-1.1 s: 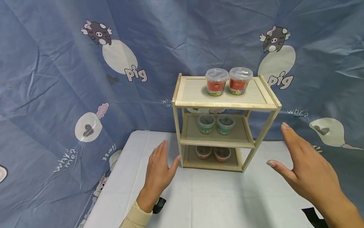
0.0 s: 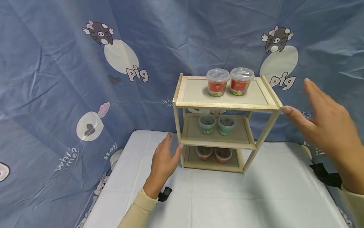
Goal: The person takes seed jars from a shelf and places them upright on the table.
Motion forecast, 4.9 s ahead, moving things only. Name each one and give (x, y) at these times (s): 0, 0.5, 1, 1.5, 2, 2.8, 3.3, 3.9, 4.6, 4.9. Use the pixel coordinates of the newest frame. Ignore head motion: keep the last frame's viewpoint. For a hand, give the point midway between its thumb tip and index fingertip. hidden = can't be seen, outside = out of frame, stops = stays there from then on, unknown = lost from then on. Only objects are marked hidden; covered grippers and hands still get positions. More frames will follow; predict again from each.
clear seed jar with red label: (241, 81) (241, 81) (241, 81) (241, 81) (240, 81) (248, 74) (268, 72) (286, 100) (291, 144) (287, 159)
right hand: (291, 95) (272, 71) (256, 64) (245, 72) (237, 78) (244, 73) (263, 70) (282, 95) (287, 142) (284, 158)

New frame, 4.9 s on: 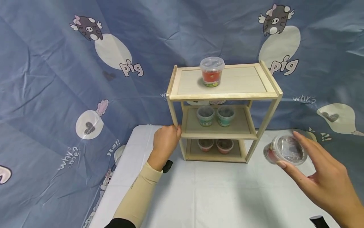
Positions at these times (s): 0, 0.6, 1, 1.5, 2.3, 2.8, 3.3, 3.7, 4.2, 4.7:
clear seed jar with red label: (285, 150) (271, 173) (264, 183) (261, 192) (261, 196) stops
right hand: (282, 149) (266, 171) (259, 181) (256, 190) (256, 194) (256, 193) (262, 175) (264, 159) (270, 134) (268, 111)

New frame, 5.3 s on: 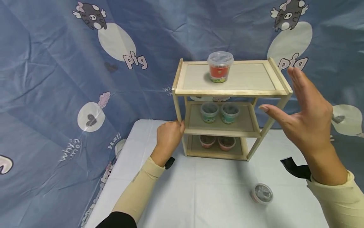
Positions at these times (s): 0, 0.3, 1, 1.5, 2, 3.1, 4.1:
right hand: (272, 91) (268, 84) (250, 69) (239, 68) (225, 66) (216, 62) (218, 62)

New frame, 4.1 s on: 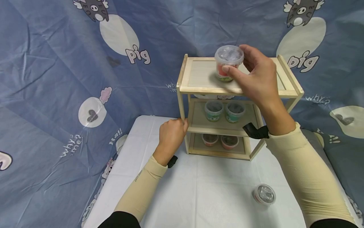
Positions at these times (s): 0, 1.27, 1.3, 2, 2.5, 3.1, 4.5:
clear seed jar with red label: (228, 63) (247, 83) (247, 85) (250, 119) (243, 150) (242, 174) (236, 186)
right hand: (226, 58) (245, 82) (246, 84) (252, 123) (243, 150) (240, 174) (234, 186)

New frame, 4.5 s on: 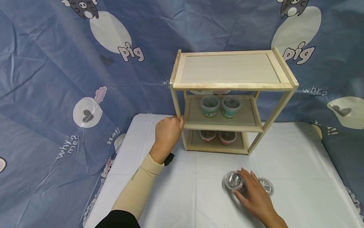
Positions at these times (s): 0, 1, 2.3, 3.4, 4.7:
clear seed jar with red label: (233, 181) (239, 183) stops
right hand: (231, 182) (237, 184) (239, 177) (250, 139) (236, 109)

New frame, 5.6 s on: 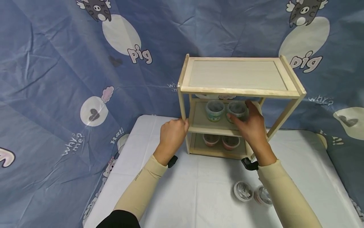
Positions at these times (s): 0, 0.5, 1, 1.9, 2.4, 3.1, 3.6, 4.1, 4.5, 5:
clear seed jar with green label: (236, 111) (236, 111) (241, 112) (244, 122) (238, 137) (233, 157) (226, 167) (223, 172) (222, 176) (222, 178)
right hand: (234, 107) (233, 108) (235, 109) (238, 121) (235, 137) (229, 158) (221, 167) (218, 171) (217, 175) (218, 177)

